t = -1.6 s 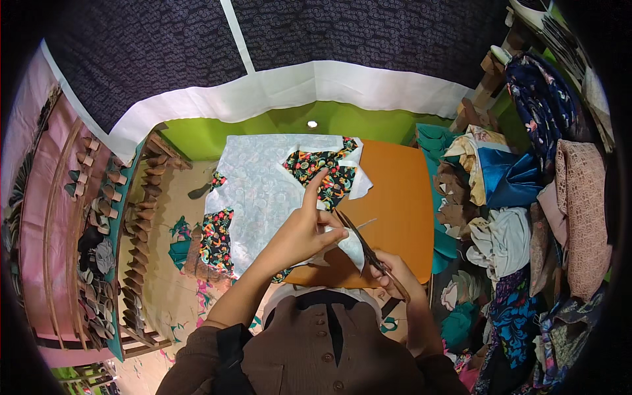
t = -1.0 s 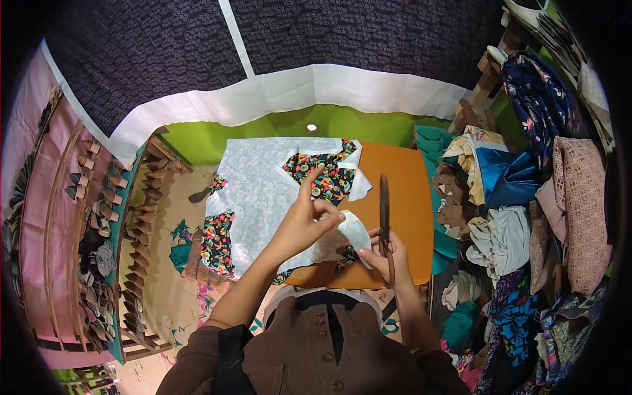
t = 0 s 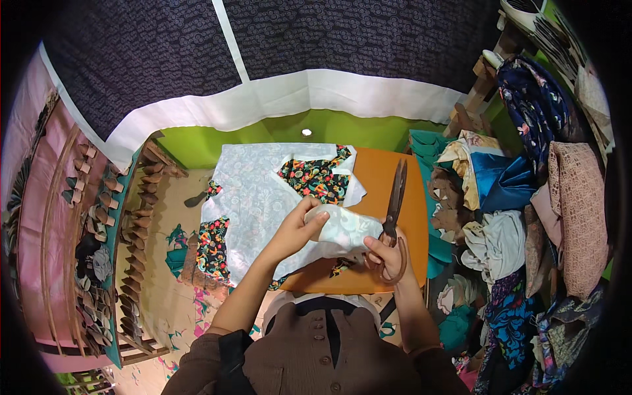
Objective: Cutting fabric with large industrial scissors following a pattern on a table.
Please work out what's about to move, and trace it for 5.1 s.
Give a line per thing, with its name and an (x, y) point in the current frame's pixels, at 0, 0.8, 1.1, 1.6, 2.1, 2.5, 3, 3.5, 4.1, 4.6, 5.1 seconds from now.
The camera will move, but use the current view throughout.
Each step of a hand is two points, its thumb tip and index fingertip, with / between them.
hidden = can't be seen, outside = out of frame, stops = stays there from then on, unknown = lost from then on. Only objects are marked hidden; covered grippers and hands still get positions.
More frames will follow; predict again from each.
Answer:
large metal scissors: (391, 225) (397, 216) (418, 215) (389, 215) (374, 225) (389, 222) (388, 231) (362, 263) (358, 259) stops
small pale fabric piece with floral side: (348, 229) (363, 207) (375, 214) (357, 232) (343, 233) (339, 225) (339, 233) (339, 238) stops
left hand: (327, 214)/(323, 211) (336, 223)/(362, 221) (345, 237)/(355, 234) (364, 234)/(365, 200) (335, 224)/(330, 218) (324, 209)/(327, 220) (346, 244)/(338, 214) (341, 231)/(329, 203) (341, 238)/(323, 216) (335, 236)/(317, 213) (328, 223)/(317, 202)
right hand: (367, 238)/(371, 226) (376, 216)/(381, 216) (395, 212)/(402, 211) (367, 232)/(373, 219) (350, 242)/(360, 228) (360, 240)/(369, 227) (357, 251)/(368, 235) (362, 284)/(354, 260) (364, 262)/(350, 267) (373, 284)/(346, 273) (362, 288)/(346, 272)

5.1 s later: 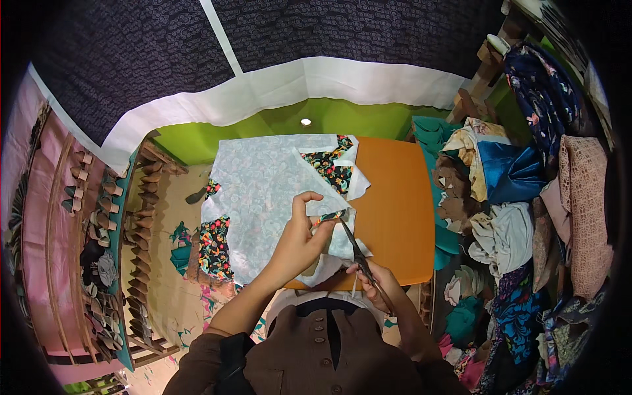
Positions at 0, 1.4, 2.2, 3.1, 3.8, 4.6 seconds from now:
left hand: (331, 224)/(318, 201) (347, 238)/(326, 203) (350, 237)/(324, 202) (353, 241)/(330, 195) (349, 232)/(328, 195) (354, 238)/(328, 193)
right hand: (368, 292)/(352, 272) (375, 281)/(359, 270) (375, 292)/(361, 271) (376, 289)/(356, 268) (380, 282)/(352, 263) (381, 288)/(358, 261)

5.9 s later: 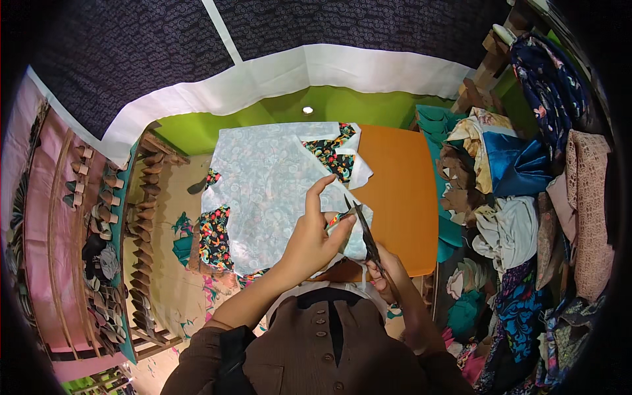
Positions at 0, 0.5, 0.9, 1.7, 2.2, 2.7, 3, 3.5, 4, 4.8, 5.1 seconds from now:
left hand: (348, 224)/(328, 182) (348, 223)/(328, 181) (353, 229)/(333, 185) (351, 228)/(330, 183) (349, 225)/(333, 188) (345, 235)/(340, 227) (336, 221)/(335, 224) (341, 222)/(333, 223) (341, 221)/(333, 222) (346, 229)/(336, 230) (347, 228)/(336, 227)
right hand: (364, 262)/(362, 250) (362, 282)/(362, 254) (369, 271)/(363, 247) (374, 250)/(368, 258) (388, 283)/(373, 265) (383, 288)/(377, 269) (371, 278)/(376, 270) (375, 266)/(373, 268) (379, 262)/(374, 270) stops

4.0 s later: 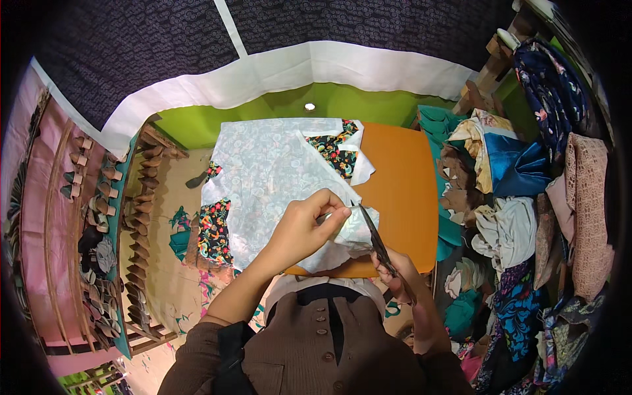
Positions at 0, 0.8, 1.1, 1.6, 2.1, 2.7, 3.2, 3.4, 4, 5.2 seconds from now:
left hand: (344, 213)/(336, 214) (349, 221)/(339, 222) (350, 220)/(339, 220) (346, 221)/(338, 220) (353, 226)/(344, 225) (354, 225)/(344, 224) (350, 234)/(348, 221) (346, 222)/(341, 219) (352, 223)/(346, 222) (354, 226)/(348, 225)
right hand: (380, 256)/(375, 264) (379, 253)/(375, 263) (381, 254)/(378, 264) (373, 275)/(380, 267) (391, 256)/(374, 262) (386, 268)/(381, 268) (391, 283)/(388, 267) (386, 267)/(385, 269) (377, 269)/(381, 261) (392, 265)/(382, 262)

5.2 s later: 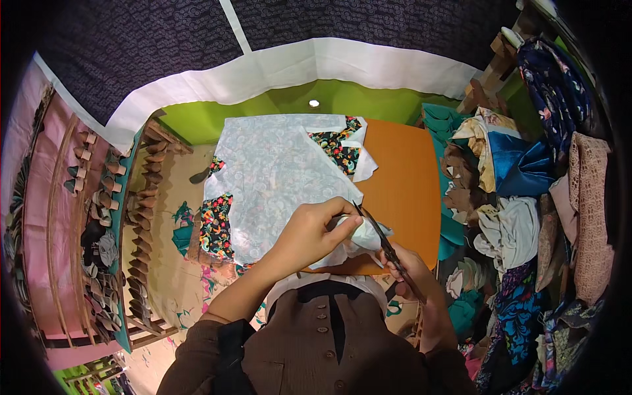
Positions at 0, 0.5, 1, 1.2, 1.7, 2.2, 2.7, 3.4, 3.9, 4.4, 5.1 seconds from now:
large metal scissors: (388, 248) (389, 249) (389, 250) (390, 250) (390, 252) (393, 252) (392, 249) (382, 233) (385, 232) (387, 236) (386, 238)
small pale fabric piece with floral side: (364, 235) (365, 236) (365, 239) (365, 238) (366, 243) (364, 243) (362, 240) (354, 225) (359, 228) (359, 230) (360, 235)
left hand: (358, 222)/(351, 221) (356, 219)/(351, 218) (359, 227)/(353, 224) (358, 225)/(352, 223) (358, 231)/(352, 227) (358, 230)/(353, 226) (354, 221)/(350, 219) (340, 204)/(337, 203) (350, 209)/(345, 209) (352, 209)/(346, 209) (351, 215)/(346, 213)
right hand: (395, 263)/(385, 260) (390, 255)/(388, 263) (389, 266)/(387, 259) (382, 269)/(388, 262) (394, 274)/(385, 258) (392, 274)/(391, 260) (391, 276)/(388, 257) (396, 265)/(382, 246) (389, 268)/(384, 244) (403, 264)/(388, 251) (389, 270)/(381, 245)

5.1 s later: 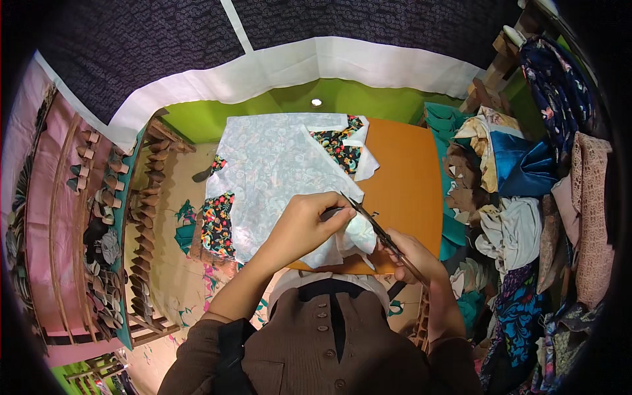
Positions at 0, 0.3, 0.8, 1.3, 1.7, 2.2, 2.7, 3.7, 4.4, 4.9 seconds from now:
large metal scissors: (385, 238) (385, 238) (384, 235) (386, 240) (385, 240) (390, 238) (388, 240) (401, 208) (390, 202) (385, 205)
small pale fabric piece with floral side: (358, 234) (359, 235) (359, 232) (358, 235) (358, 235) (358, 236) (355, 238) (353, 206) (343, 202) (343, 199)
left hand: (350, 214)/(345, 212) (352, 215)/(346, 213) (350, 213)/(345, 211) (348, 214)/(344, 212) (348, 214)/(344, 213) (348, 215)/(345, 214) (349, 218)/(346, 216) (310, 178)/(310, 191) (331, 191)/(335, 186) (329, 184)/(326, 183)
right hand: (387, 270)/(381, 244) (392, 276)/(378, 242) (384, 273)/(388, 249) (392, 280)/(384, 245) (395, 277)/(384, 247) (385, 255)/(389, 249) (384, 266)/(388, 250) (377, 222)/(384, 212) (367, 220)/(370, 206) (361, 222)/(366, 208)

